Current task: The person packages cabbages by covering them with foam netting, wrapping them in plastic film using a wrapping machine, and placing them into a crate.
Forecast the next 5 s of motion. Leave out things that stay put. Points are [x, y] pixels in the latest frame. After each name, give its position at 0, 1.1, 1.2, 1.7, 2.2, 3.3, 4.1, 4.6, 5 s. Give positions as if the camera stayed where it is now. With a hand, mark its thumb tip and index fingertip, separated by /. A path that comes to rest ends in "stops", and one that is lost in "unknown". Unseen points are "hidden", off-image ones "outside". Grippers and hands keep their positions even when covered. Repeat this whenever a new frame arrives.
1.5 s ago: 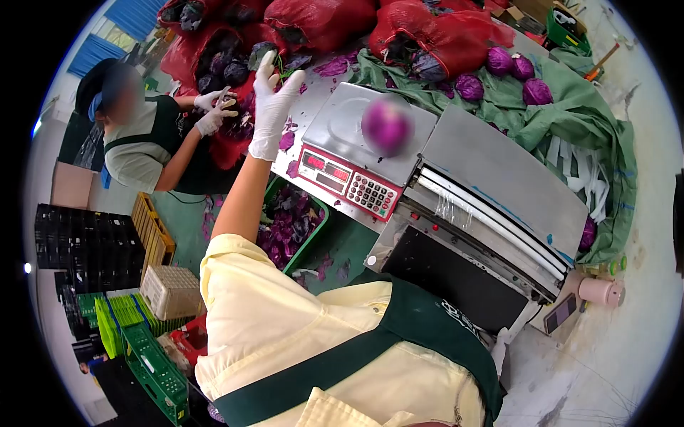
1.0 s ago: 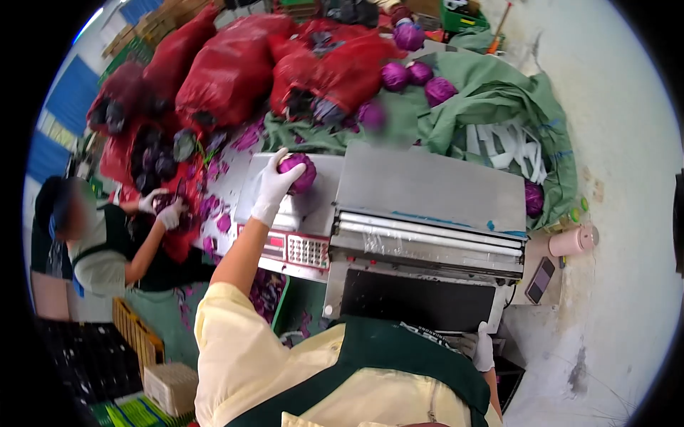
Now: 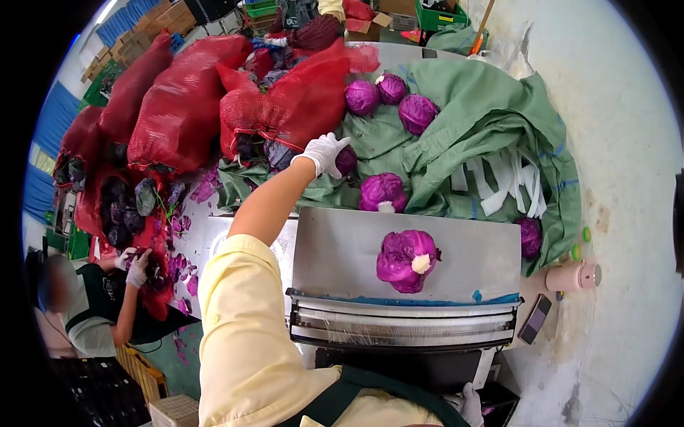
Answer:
small purple cabbage: [342, 160] [227, 286] [238, 283] [239, 291] [241, 266] [394, 278] stops
white foam net sleeve: hidden hidden hidden hidden hidden [515, 197] outside [445, 424] [479, 318]
left hand: [335, 173]/[346, 137] [226, 268]/[225, 260] [238, 264]/[229, 255] [173, 275]/[140, 247] [254, 266]/[240, 241] [348, 293]/[348, 275] [452, 396]/[456, 393] [454, 415]/[457, 402] [425, 298]/[450, 296]
right hand: [466, 386]/[455, 388] [473, 380]/[455, 381] [471, 379]/[455, 380] [465, 401]/[458, 398] [445, 326]/[474, 270] [511, 204]/[513, 199] [448, 398]/[447, 383] [503, 379]/[500, 377] [505, 267]/[501, 258]

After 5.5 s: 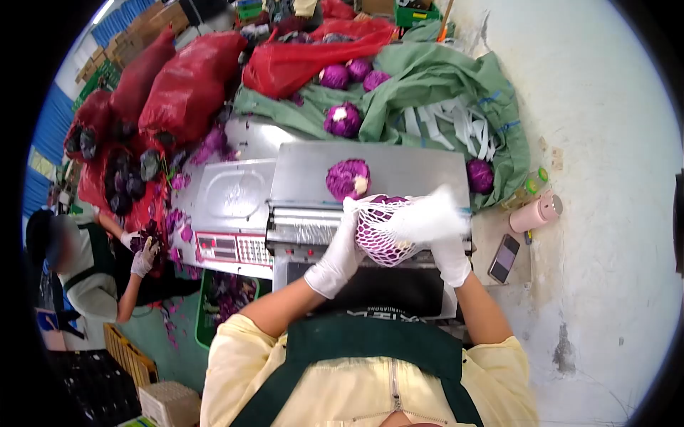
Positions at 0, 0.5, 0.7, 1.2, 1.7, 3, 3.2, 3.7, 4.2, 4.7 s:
large purple cabbage: [387, 230] [371, 300] [390, 279] [416, 186] [428, 182] stops
small purple cabbage: [348, 180] [348, 180] [348, 180] [348, 180] [348, 180] [348, 180] [348, 180] [331, 215] [329, 243] [328, 237]
white foam net sleeve: [393, 226] [366, 302] [388, 282] [417, 185] [427, 183] stops
white foam net sleeve: hidden hidden hidden hidden [464, 108] [348, 254] [342, 165] [324, 211] [324, 239] [329, 240]
left hand: [347, 199]/[380, 197] [324, 249]/[345, 241] [325, 243]/[333, 201] [384, 188]/[384, 169] [381, 181]/[385, 160] [329, 221]/[331, 218] [302, 160]/[297, 159] [302, 176]/[335, 182] [296, 209]/[317, 206] [293, 188]/[303, 190]
right hand: [422, 212]/[413, 203] [390, 273]/[372, 270] [414, 259]/[393, 249] [426, 147]/[425, 143] [472, 112]/[467, 108] [375, 210]/[378, 202] [370, 158]/[377, 153] [356, 190]/[350, 189] [357, 219]/[348, 219] [320, 236]/[308, 219]

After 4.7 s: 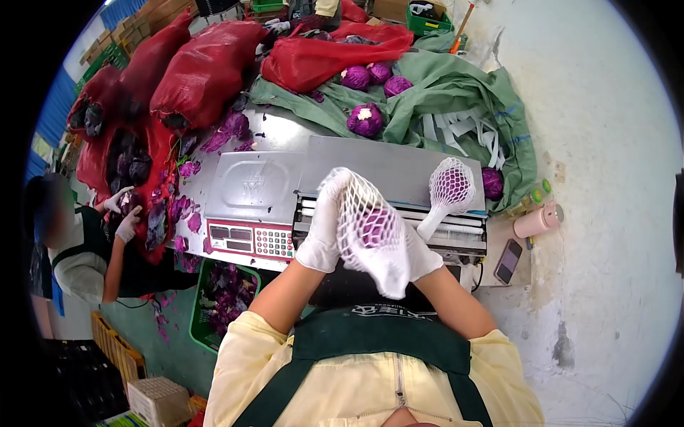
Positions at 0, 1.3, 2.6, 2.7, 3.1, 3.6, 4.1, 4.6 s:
large purple cabbage: [452, 185] [449, 184] [425, 186] [425, 186] [425, 186] [433, 183] [434, 189] [431, 169]
small purple cabbage: [374, 227] [385, 169] [381, 178] [381, 178] [381, 178] [392, 178] [392, 183] [390, 163]
white foam net sleeve: [451, 187] [447, 189] [424, 186] [424, 186] [424, 186] [434, 182] [434, 189] [431, 168]
white foam net sleeve: [373, 231] [387, 176] [381, 178] [381, 178] [381, 178] [391, 179] [392, 183] [390, 164]
clear plastic wrap film: [368, 229] [368, 229] [426, 220] [428, 218] [453, 129] [427, 139] [434, 140] [434, 134]
left hand: [346, 177]/[355, 179] [394, 164]/[383, 148] [340, 215]/[360, 209] [350, 215]/[361, 212] [350, 157]/[375, 144] [390, 162]/[383, 165] [363, 163]/[381, 139] [387, 184]/[383, 139]
right hand: [370, 225]/[355, 209] [445, 188]/[447, 158] [459, 232]/[452, 225] [456, 234]/[456, 230] [481, 168]/[468, 154] [444, 181]/[433, 174] [467, 188]/[455, 175] [442, 190]/[444, 148]

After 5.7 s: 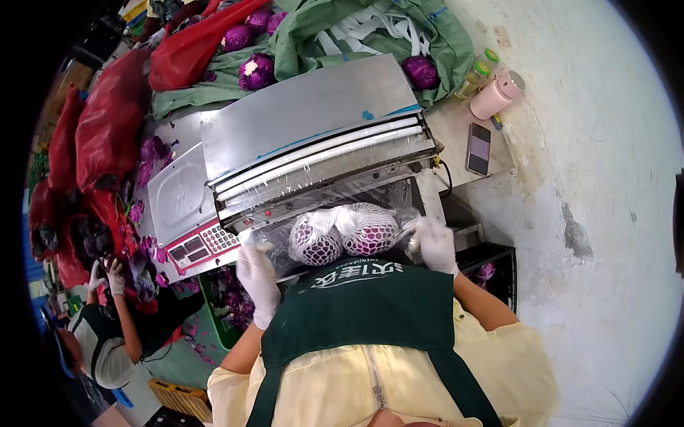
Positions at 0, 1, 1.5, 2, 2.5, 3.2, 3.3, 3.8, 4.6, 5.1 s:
large purple cabbage: [369, 230] [416, 298] [357, 376] [327, 384] [249, 358] outside outside outside outside outside
small purple cabbage: [316, 239] [356, 338] [305, 405] [287, 413] [281, 382] [311, 418] outside outside outside outside
white foam net sleeve: [368, 228] [414, 299] [355, 377] [326, 385] [249, 358] outside outside outside outside outside
white foam net sleeve: [317, 238] [357, 337] [307, 404] [289, 412] [282, 381] [311, 416] outside outside outside outside
clear plastic wrap film: [342, 230] [382, 321] [320, 406] [300, 410] [255, 381] outside outside outside outside outside
left hand: [250, 248]/[262, 250] [376, 280]/[366, 284] [269, 418]/[292, 385] outside/[284, 411] [246, 392]/[224, 354] outside/[262, 422] outside outside outside outside
right hand: [417, 223]/[408, 227] [378, 258]/[382, 263] [298, 384]/[311, 362] [295, 354]/[277, 364] [222, 347]/[222, 352] outside outside outside outside outside

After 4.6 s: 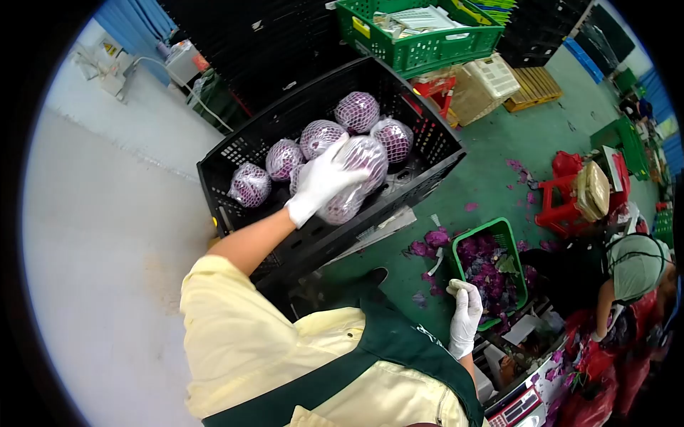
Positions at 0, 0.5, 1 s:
large purple cabbage: [362, 162] [417, 155] hidden
small purple cabbage: [337, 200] [392, 176] hidden
white foam net sleeve: [362, 162] [417, 155] hidden
white foam net sleeve: [337, 200] [392, 176] hidden
clear plastic wrap film: [351, 180] [406, 166] hidden
left hand: [366, 174]/[343, 136] [425, 159]/[417, 132] [545, 355]/[555, 340]
right hand: [462, 289]/[455, 284] [466, 330]/[461, 325] outside

